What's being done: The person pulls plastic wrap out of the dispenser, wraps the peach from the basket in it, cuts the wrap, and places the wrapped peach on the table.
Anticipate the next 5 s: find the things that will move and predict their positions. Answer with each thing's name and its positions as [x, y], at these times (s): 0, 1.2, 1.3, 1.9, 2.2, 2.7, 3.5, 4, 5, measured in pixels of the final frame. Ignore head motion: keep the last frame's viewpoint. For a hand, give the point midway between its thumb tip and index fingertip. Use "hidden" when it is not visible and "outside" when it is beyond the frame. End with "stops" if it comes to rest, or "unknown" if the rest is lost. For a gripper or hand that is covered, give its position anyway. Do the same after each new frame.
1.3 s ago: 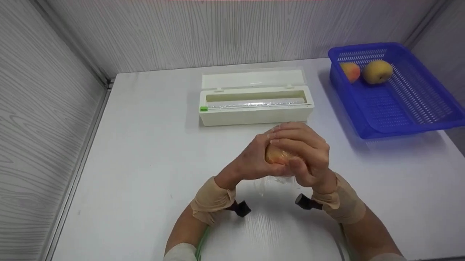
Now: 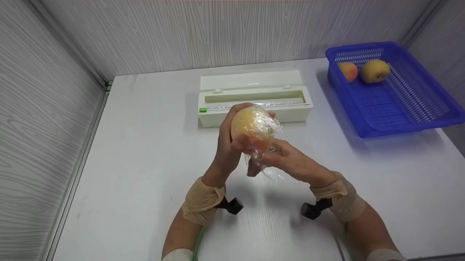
yellow and red peach: [251, 129] [250, 129] [251, 128] [271, 146] [276, 151] [281, 155] [272, 144] [275, 147] [287, 146]
clear plastic wrap sheet: [264, 141] [261, 130] [261, 129] [274, 143] [280, 149] [286, 151] [274, 140] [275, 144] [289, 144]
left hand: [248, 114] [254, 114] [254, 112] [273, 123] [278, 127] [283, 131] [268, 115] [263, 112] [278, 122]
right hand: [249, 144] [268, 146] [266, 144] [274, 136] [278, 132] [272, 121] [270, 118] [262, 131] [270, 136]

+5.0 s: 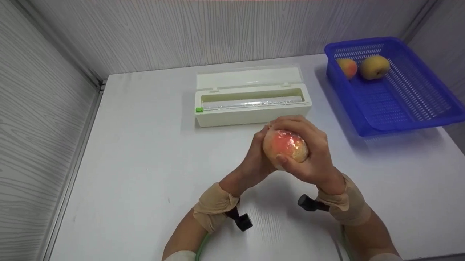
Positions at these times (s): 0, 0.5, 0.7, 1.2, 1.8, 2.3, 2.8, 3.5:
yellow and red peach: [286, 149] [268, 145] [268, 143] [270, 143] [259, 144] [266, 141] [265, 144] hidden
clear plastic wrap sheet: [288, 146] [269, 142] [269, 141] [271, 142] [260, 144] [268, 140] [265, 143] hidden
left hand: [276, 123] [264, 115] [264, 115] [261, 119] [256, 117] [264, 123] [263, 144] unknown
right hand: [268, 139] [257, 136] [254, 134] [257, 134] [249, 140] [261, 138] [259, 141] unknown

